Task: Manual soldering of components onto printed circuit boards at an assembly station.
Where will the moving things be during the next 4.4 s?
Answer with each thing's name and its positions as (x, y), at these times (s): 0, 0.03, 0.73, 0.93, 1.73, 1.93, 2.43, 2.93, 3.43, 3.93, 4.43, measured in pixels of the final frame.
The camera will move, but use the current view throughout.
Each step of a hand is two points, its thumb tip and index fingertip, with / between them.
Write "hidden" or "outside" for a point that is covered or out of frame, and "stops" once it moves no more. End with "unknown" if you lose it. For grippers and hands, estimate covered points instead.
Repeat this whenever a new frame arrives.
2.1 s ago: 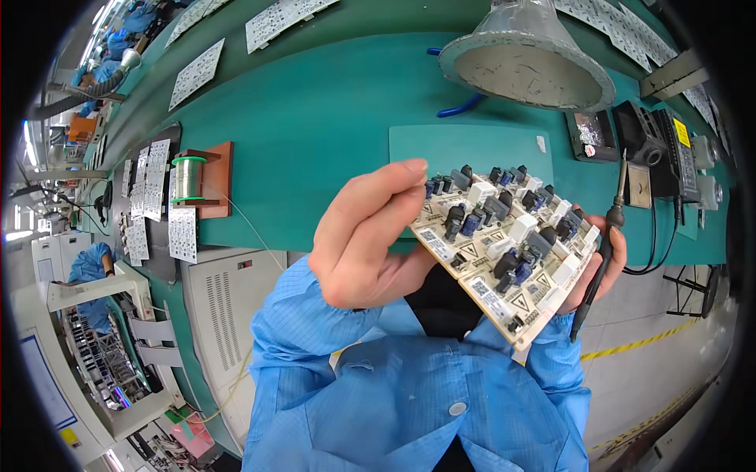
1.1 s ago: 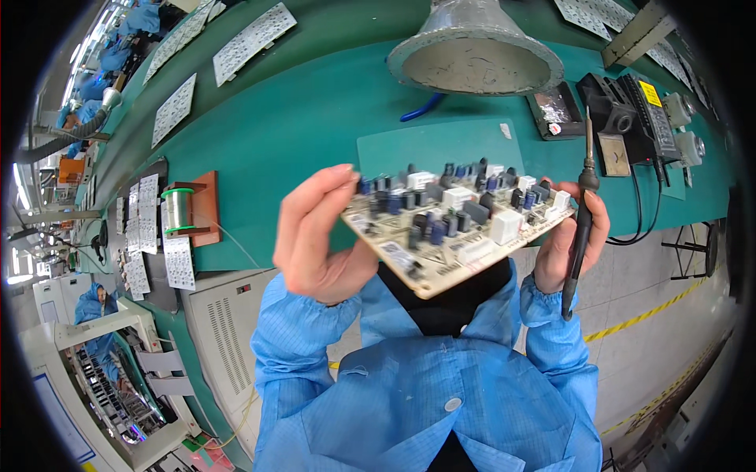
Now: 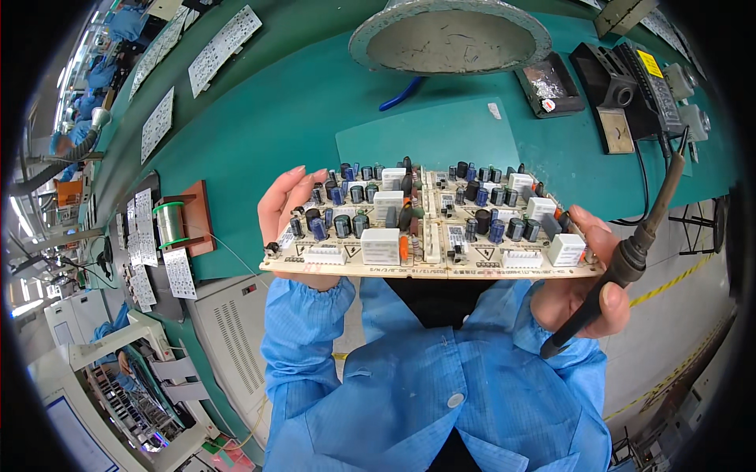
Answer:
white circuit board panel: (428, 230) (428, 230) (426, 194) (425, 193) (425, 193) (425, 193) (436, 211) (431, 203) (432, 205) (428, 208) (211, 72)
soldering iron: (626, 260) (626, 259) (550, 201) (553, 185) (544, 142) (542, 133) (547, 127) (540, 139) (545, 142) (591, 168) (589, 177)
solder wire: (234, 254) (234, 254) (234, 254) (236, 256) (301, 231) (300, 231) (295, 171) stops
left hand: (308, 201)/(303, 174) (307, 202)/(303, 174) (322, 201)/(318, 193) (302, 218)/(302, 215) (438, 184)/(437, 182) (440, 182)/(439, 180) (435, 165)/(450, 139) (438, 174)/(443, 155) (442, 177)/(444, 157) (424, 176)/(429, 156) (175, 74)/(174, 58)
right hand: (567, 279)/(617, 262) (566, 278)/(617, 262) (525, 222)/(541, 194) (554, 221)/(554, 179) (555, 143)/(540, 136) (554, 129)/(536, 123) (563, 124)/(541, 118) (555, 145)/(537, 134) (563, 147)/(545, 137) (580, 170)/(586, 146) (579, 182)/(586, 158)

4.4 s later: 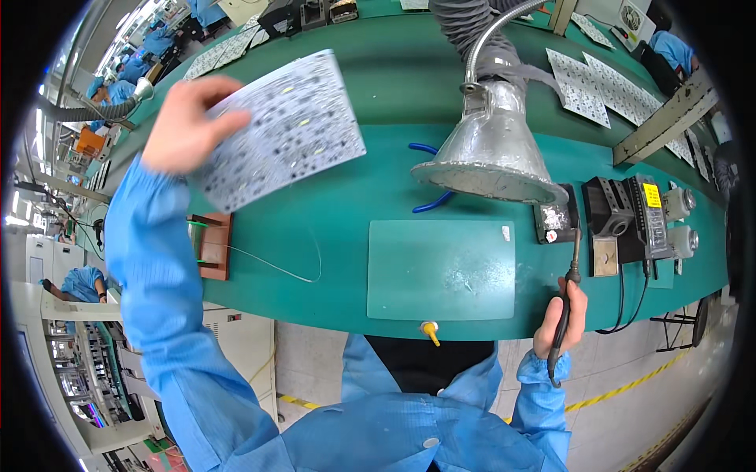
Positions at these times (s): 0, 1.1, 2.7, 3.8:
white circuit board panel: (278, 130) (371, 87) (281, 134) (281, 134)
white circuit board panel: (579, 87) (579, 87) (568, 282) (481, 284)
soldering iron: (568, 297) (617, 207) (587, 379) (497, 315)
left hand: (245, 118)/(246, 97) (360, 123)/(348, 95) (469, 352)/(453, 325) (378, 233)/(369, 204)
right hand: (558, 301)/(570, 281) (600, 189)/(608, 169) (588, 382)/(618, 336) (483, 328)/(479, 323)

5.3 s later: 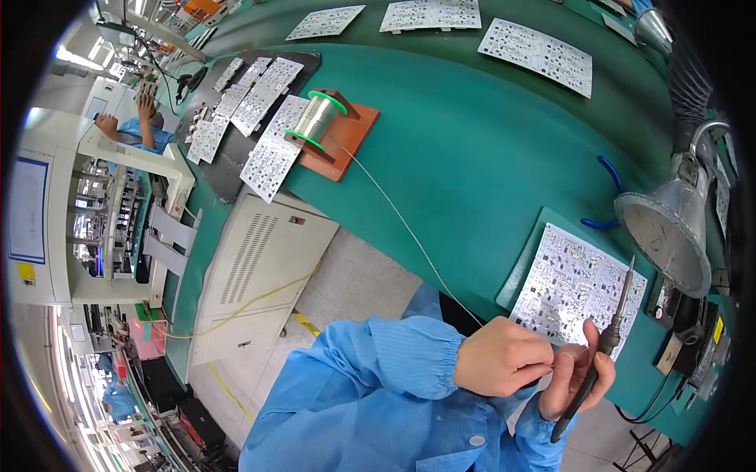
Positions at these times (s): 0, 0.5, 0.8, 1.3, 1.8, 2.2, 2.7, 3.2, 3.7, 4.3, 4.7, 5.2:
white circuit board panel: (579, 289) (572, 294) (574, 296) (573, 294) (575, 292) (575, 293) (575, 293) (570, 293) (563, 294) stops
soldering iron: (602, 350) (611, 348) (609, 346) (577, 347) (584, 337) (606, 345) (647, 379) (633, 356) (628, 360) (625, 357) (629, 352) (633, 357)
solder wire: (425, 254) (417, 242) (417, 248) (417, 250) (420, 248) (418, 240) (434, 228) (430, 233) (454, 255) (471, 265) (481, 256) (482, 257)
left hand: (541, 371)/(538, 365) (495, 300)/(492, 300) (497, 309)/(490, 307) (501, 307)/(493, 306) (507, 305)/(499, 303) (507, 276)/(499, 278) (526, 243)/(522, 246) (516, 252)/(514, 252) (537, 313)/(544, 310) (556, 310)/(560, 310) (566, 297)/(572, 294) (568, 297)/(574, 294)
right hand: (567, 360)/(600, 351) (578, 350)/(605, 339) (578, 358)/(601, 340) (573, 365)/(580, 351) (584, 353)/(588, 340) (613, 366)/(617, 349) (650, 362)/(664, 349) (604, 360)/(639, 349) (609, 373)/(634, 353) (594, 366)/(627, 350) (607, 377)/(632, 351) (628, 378)/(637, 359)

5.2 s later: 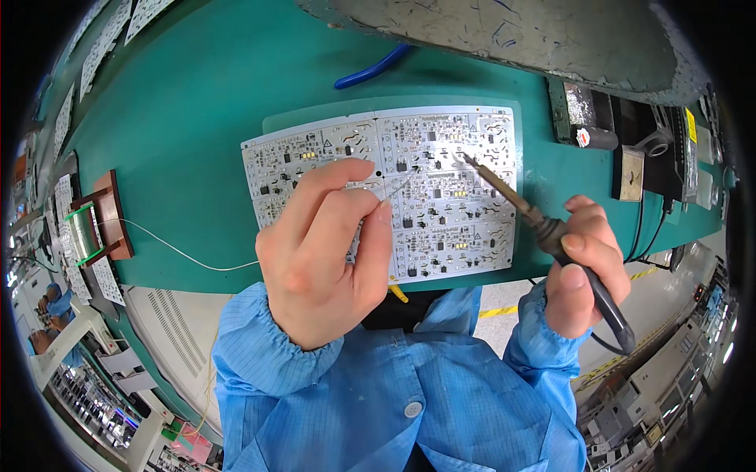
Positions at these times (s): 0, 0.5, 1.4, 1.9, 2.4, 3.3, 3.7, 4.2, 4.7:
white circuit board panel: (384, 196) (384, 196) (384, 196) (376, 199) (388, 289) (405, 320) (393, 308) (405, 325) (464, 320)
soldering iron: (555, 242) (600, 203) (605, 227) (584, 244) (577, 254) (599, 294) (594, 299) (593, 294) (601, 277)
solder wire: (210, 267) (212, 273) (144, 256) stops
left hand: (373, 209)/(369, 209) (375, 214)/(376, 208) (200, 206)/(206, 180) (246, 267)/(204, 246) (228, 277)/(204, 280) (256, 308)/(222, 322) (251, 253)/(223, 225) (270, 298)/(236, 283) (358, 320)/(288, 336)
right hand: (559, 284)/(564, 240) (585, 208)/(601, 179) (588, 239)/(607, 206) (511, 251)/(582, 227) (503, 267)/(580, 239) (540, 332)/(600, 286) (520, 333)/(592, 302) (534, 331)/(594, 298) (577, 303)/(606, 263)

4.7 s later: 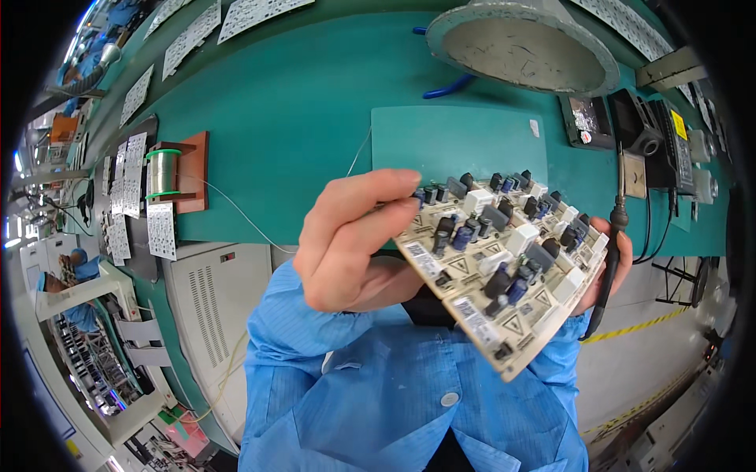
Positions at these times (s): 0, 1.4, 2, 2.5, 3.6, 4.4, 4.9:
white circuit board panel: (508, 260) (476, 230) (445, 223) (433, 236) outside outside outside
soldering iron: (614, 242) (615, 229) (615, 243) (589, 222) (580, 219) outside hidden
left hand: (440, 213)/(402, 192) (401, 208)/(367, 181) (393, 198)/(346, 188) (342, 186)/(325, 179) outside outside outside
right hand: (598, 263)/(618, 233) (587, 254)/(618, 222) (567, 279)/(611, 252) (566, 261)/(584, 233) (545, 241)/(579, 221) (579, 14)/outside unknown

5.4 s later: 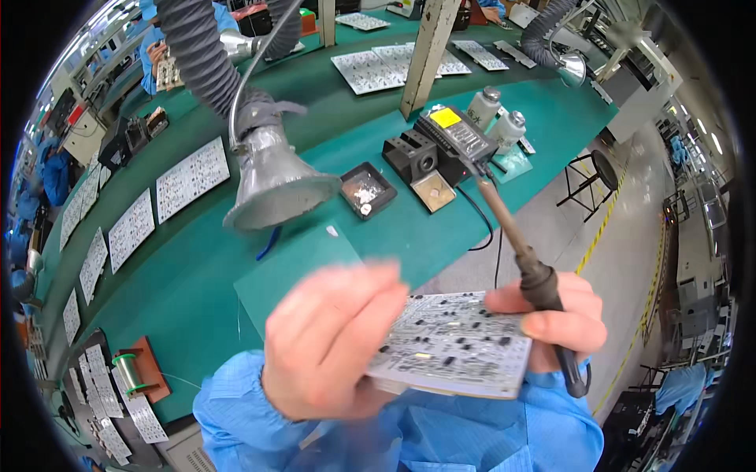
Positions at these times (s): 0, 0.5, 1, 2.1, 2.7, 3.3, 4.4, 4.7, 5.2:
white circuit board panel: (446, 342) (334, 279) (300, 294) stops
soldering iron: (537, 286) (444, 313) (347, 282) (332, 296) (295, 313) (349, 278) (344, 268) (318, 263) (320, 258)
solder wire: (239, 324) (239, 324) (209, 391) (216, 379) (216, 379) (213, 375) (210, 356) (213, 347) (214, 347)
left hand: (408, 337)/(389, 288) (286, 340)/(254, 309) (256, 348)/(255, 339) (265, 338)/(261, 340) (267, 337)/(262, 338) (261, 335)/(257, 337) (258, 304)/(255, 302) (265, 290)/(263, 286) (267, 292)/(266, 289)
right hand: (518, 345)/(518, 325) (402, 327)/(412, 266) (352, 317)/(337, 296) (342, 316)/(337, 298) (299, 324)/(301, 315) (363, 293)/(354, 275) (355, 280)/(349, 259) (325, 270)/(318, 257) (329, 264)/(324, 253)

